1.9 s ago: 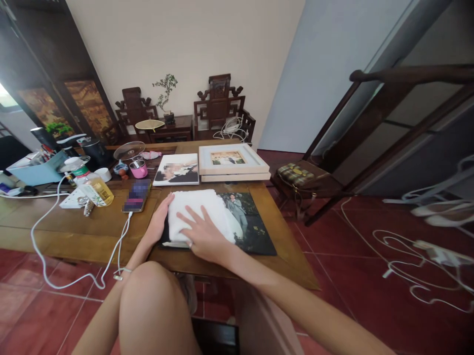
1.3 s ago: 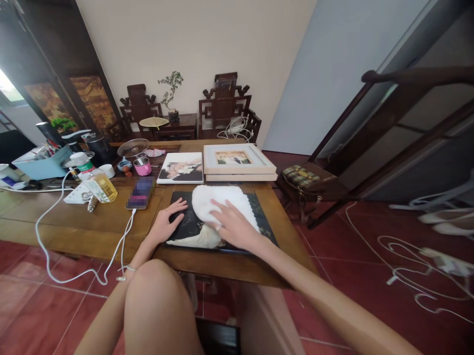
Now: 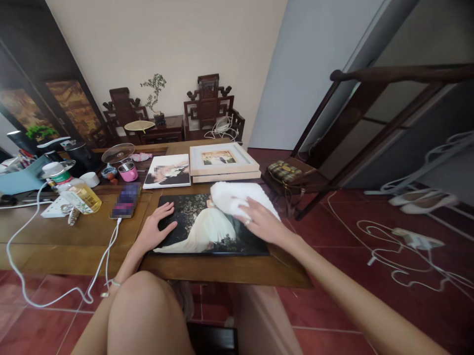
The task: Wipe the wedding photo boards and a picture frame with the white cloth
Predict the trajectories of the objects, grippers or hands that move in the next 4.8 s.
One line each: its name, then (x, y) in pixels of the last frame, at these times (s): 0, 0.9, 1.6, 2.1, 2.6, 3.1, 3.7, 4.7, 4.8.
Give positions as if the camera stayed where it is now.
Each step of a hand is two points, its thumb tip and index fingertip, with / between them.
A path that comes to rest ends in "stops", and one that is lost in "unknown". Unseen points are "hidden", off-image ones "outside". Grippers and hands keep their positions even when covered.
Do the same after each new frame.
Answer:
white cloth: (241, 201) (240, 197) (240, 218) (240, 221) (227, 199) (223, 249) (215, 222) (204, 235) (204, 213)
right hand: (238, 216)/(231, 215) (234, 210)/(229, 210) (243, 239)/(239, 243) (239, 242)/(235, 247) (219, 210)/(216, 209) (230, 287)/(216, 289) (213, 248)/(200, 246) (207, 266)/(191, 263) (201, 235)/(190, 232)

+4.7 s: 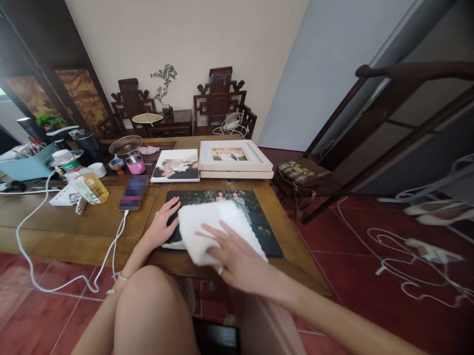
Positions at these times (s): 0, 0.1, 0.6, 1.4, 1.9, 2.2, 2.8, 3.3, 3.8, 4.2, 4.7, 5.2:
white cloth: (217, 233) (217, 209) (214, 235) (204, 244) (227, 199) (187, 190) (257, 227) (251, 192) (264, 254) (249, 195) (259, 254) (238, 186)
left hand: (181, 216)/(185, 203) (181, 217)/(184, 203) (177, 214)/(184, 204) (169, 209)/(176, 196) (181, 217)/(187, 209) (181, 218)/(187, 210) (183, 218)/(189, 210) (188, 219)/(188, 204) stops
right hand: (220, 265)/(202, 260) (213, 232)/(201, 228) (209, 269)/(195, 264) (207, 283)/(190, 280) (211, 206)/(207, 207) (172, 195)/(170, 195) (256, 250)/(252, 256) (244, 201)/(240, 201) (270, 291)/(266, 300) (244, 206)/(240, 206) (269, 291)/(260, 296) (232, 194)/(229, 195)

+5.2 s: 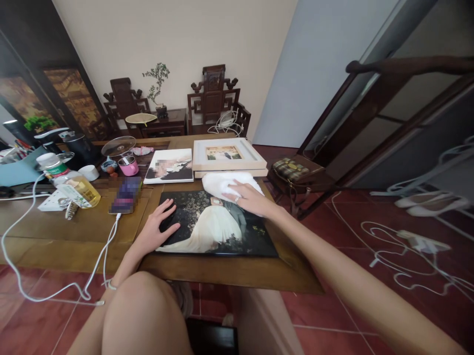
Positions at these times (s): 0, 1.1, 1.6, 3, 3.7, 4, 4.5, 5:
white cloth: (230, 186) (220, 213) (218, 200) (214, 247) (209, 246) (212, 201) (208, 241) (213, 197)
left hand: (180, 224)/(179, 206) (178, 224)/(178, 207) (174, 219)/(176, 205) (174, 219)/(178, 206) (172, 219)/(178, 206) (172, 218)/(177, 205) (170, 216)/(177, 206) (168, 215)/(173, 202)
right hand: (224, 195)/(222, 196) (215, 234)/(205, 233) (207, 215)/(202, 214) (215, 288)/(199, 282) (204, 287)/(191, 279) (203, 218)/(197, 216) (196, 278)/(185, 269) (196, 212)/(190, 209)

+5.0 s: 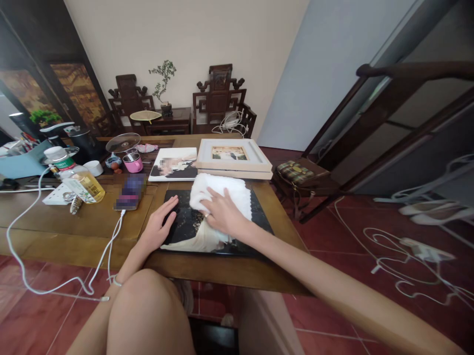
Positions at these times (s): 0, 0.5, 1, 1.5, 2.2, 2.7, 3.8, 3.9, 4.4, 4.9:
white cloth: (221, 196) (222, 244) (190, 187) (244, 189) (251, 201) (261, 239) (255, 247) (251, 220) (246, 214) (230, 202)
right hand: (204, 211)/(197, 207) (228, 279)/(208, 277) (173, 190)/(171, 193) (240, 196)/(235, 197) (248, 216)/(241, 217) (263, 272)/(262, 281) (265, 281)/(262, 289) (253, 244)/(249, 249) (241, 236)/(238, 241) (224, 217)/(218, 216)

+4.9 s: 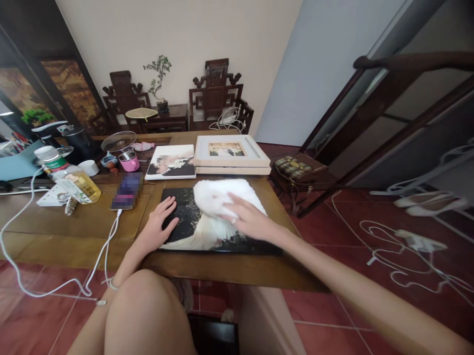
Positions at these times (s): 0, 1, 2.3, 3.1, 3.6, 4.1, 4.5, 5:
white cloth: (227, 199) (220, 188) (211, 242) (206, 217) (234, 194) (200, 237) (241, 223) (245, 234)
left hand: (178, 218)/(181, 202) (178, 219)/(180, 203) (171, 215)/(179, 203) (171, 215)/(178, 202) (171, 214)/(178, 202) (163, 210)/(169, 193) (175, 216)/(180, 203) unknown
right hand: (221, 215)/(215, 214) (210, 198)/(203, 198) (204, 282)/(191, 274) (195, 244)/(185, 237) (217, 206)/(213, 204) (195, 279)/(180, 273) (244, 248)/(237, 252) (244, 264)/(239, 272)

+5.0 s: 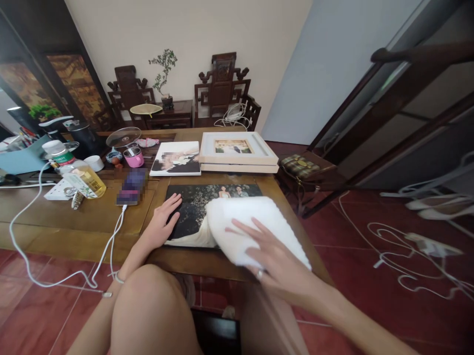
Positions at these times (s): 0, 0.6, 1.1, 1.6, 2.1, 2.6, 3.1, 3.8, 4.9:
white cloth: (253, 232) (247, 188) (245, 240) (234, 206) (226, 230) (216, 195) (223, 216) (222, 246) (231, 218)
right hand: (251, 262)/(246, 269) (237, 199)/(234, 201) (247, 277)/(239, 282) (229, 225)/(220, 227) (230, 264)/(216, 264) (203, 211)/(197, 209) (224, 242)/(211, 240) (225, 286)/(206, 283) (232, 243)/(219, 243)

